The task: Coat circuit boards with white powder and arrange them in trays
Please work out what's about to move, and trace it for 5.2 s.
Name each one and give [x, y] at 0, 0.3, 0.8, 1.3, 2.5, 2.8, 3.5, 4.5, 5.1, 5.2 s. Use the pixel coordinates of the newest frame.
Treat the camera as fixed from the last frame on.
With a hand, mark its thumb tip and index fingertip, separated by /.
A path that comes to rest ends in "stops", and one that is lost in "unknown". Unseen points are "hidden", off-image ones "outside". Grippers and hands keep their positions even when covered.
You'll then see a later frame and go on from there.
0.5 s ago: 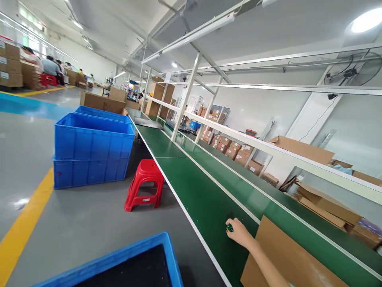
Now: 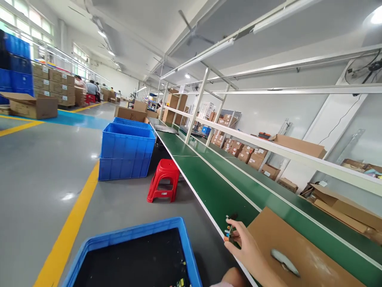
green circuit board with black flap: [230, 232] [232, 286] [308, 286] outside outside outside outside outside outside outside
left hand: [175, 262]/[174, 260] outside/[241, 286] outside/[299, 272] outside/[346, 278] outside outside outside outside outside outside
right hand: [229, 240]/[226, 222] outside/[233, 279] outside/[329, 274] outside outside outside outside outside outside outside

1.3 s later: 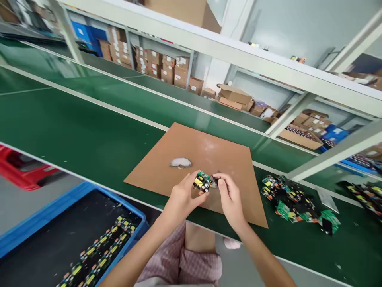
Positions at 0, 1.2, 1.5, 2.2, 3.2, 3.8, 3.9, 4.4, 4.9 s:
green circuit board with black flap: [204, 182] [224, 171] [225, 167] [224, 175] [231, 170] [239, 172] [241, 175] [242, 176] [229, 178]
left hand: [205, 193]/[202, 173] [227, 179]/[228, 168] [224, 166]/[227, 168] [227, 183]/[230, 170] [226, 180]/[230, 162] [216, 186]/[219, 171] [215, 186]/[218, 173] [218, 194]/[221, 173] [221, 197]/[221, 175]
right hand: [222, 179]/[214, 177] [236, 163]/[228, 165] [234, 168]/[231, 165] [228, 165]/[222, 166] [233, 165]/[231, 164] [237, 168]/[236, 169] [236, 173]/[238, 173] [237, 174]/[241, 175] [230, 171]/[228, 174]

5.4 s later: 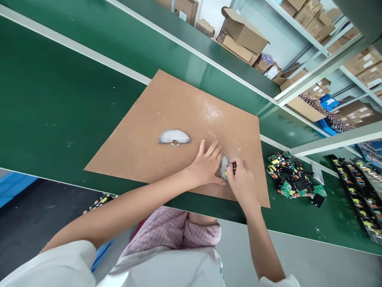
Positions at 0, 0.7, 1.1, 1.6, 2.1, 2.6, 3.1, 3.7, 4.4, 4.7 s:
green circuit board with black flap: [232, 168] [231, 159] [230, 161] [230, 157] [233, 169] [231, 170] [230, 171] [227, 164] [228, 156] [228, 165]
right hand: [232, 166]/[230, 166] [230, 160]/[229, 159] [233, 159]/[231, 157] [233, 158]/[231, 156] [236, 162]/[233, 162] [235, 165]/[233, 164] [232, 163]/[230, 162] [231, 161]/[228, 160] [231, 157]/[228, 157] [231, 160]/[229, 160]

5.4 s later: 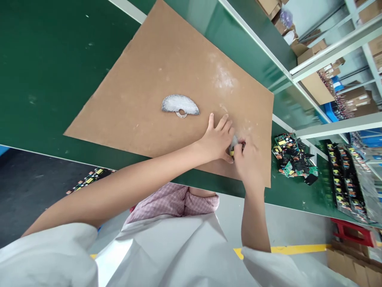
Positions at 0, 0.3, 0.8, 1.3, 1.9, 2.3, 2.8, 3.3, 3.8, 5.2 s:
green circuit board with black flap: [235, 149] [235, 151] [237, 145] [237, 133] [237, 151] [237, 149] [239, 137] [236, 138] [236, 151] [237, 138]
right hand: [240, 141]/[237, 141] [239, 141]/[237, 141] [242, 139]/[239, 138] [243, 134]/[240, 132] [240, 141]/[237, 140] [242, 140]/[239, 139] [244, 136]/[240, 135] [242, 137]/[238, 136] [240, 142]/[237, 141] [242, 137]/[238, 135]

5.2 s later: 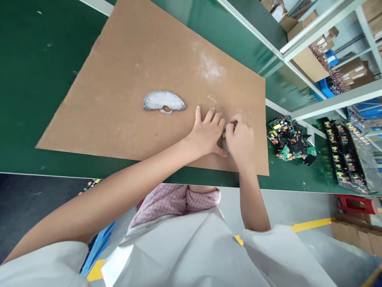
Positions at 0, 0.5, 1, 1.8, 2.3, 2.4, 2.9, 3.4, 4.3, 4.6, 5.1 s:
small grey abrasive disc piece: [224, 142] [223, 140] [222, 139] [218, 135] [218, 126] [216, 123] hidden hidden [212, 125] [213, 124] [214, 122]
left hand: [226, 153]/[226, 124] [225, 154]/[223, 124] [224, 154]/[221, 125] [221, 150]/[219, 123] [216, 136]/[214, 115] [215, 136]/[214, 115] [211, 135]/[211, 111] [215, 134]/[213, 112] [213, 135]/[213, 115] [213, 131]/[212, 113] [215, 132]/[214, 113]
right hand: [233, 130]/[229, 128] [232, 126]/[229, 125] [232, 133]/[229, 133] [229, 129]/[228, 126] [225, 129]/[231, 121] [225, 125]/[229, 119] [227, 114]/[233, 109] [230, 114]/[234, 110] [225, 122]/[229, 118] [226, 116]/[228, 113] [225, 120]/[227, 118]

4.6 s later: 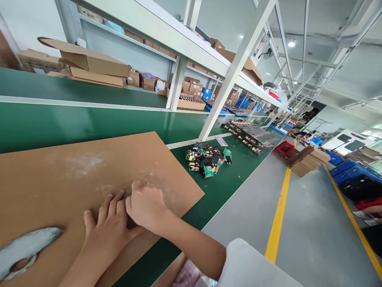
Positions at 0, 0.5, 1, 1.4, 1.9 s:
left hand: [136, 220]/[127, 202] [138, 221]/[129, 201] [142, 219]/[132, 203] [143, 220]/[133, 204] [143, 213]/[130, 190]
right hand: [133, 202]/[137, 196] [135, 207]/[138, 201] [140, 209]/[143, 205] [141, 208]/[144, 203] [129, 195]/[138, 186]

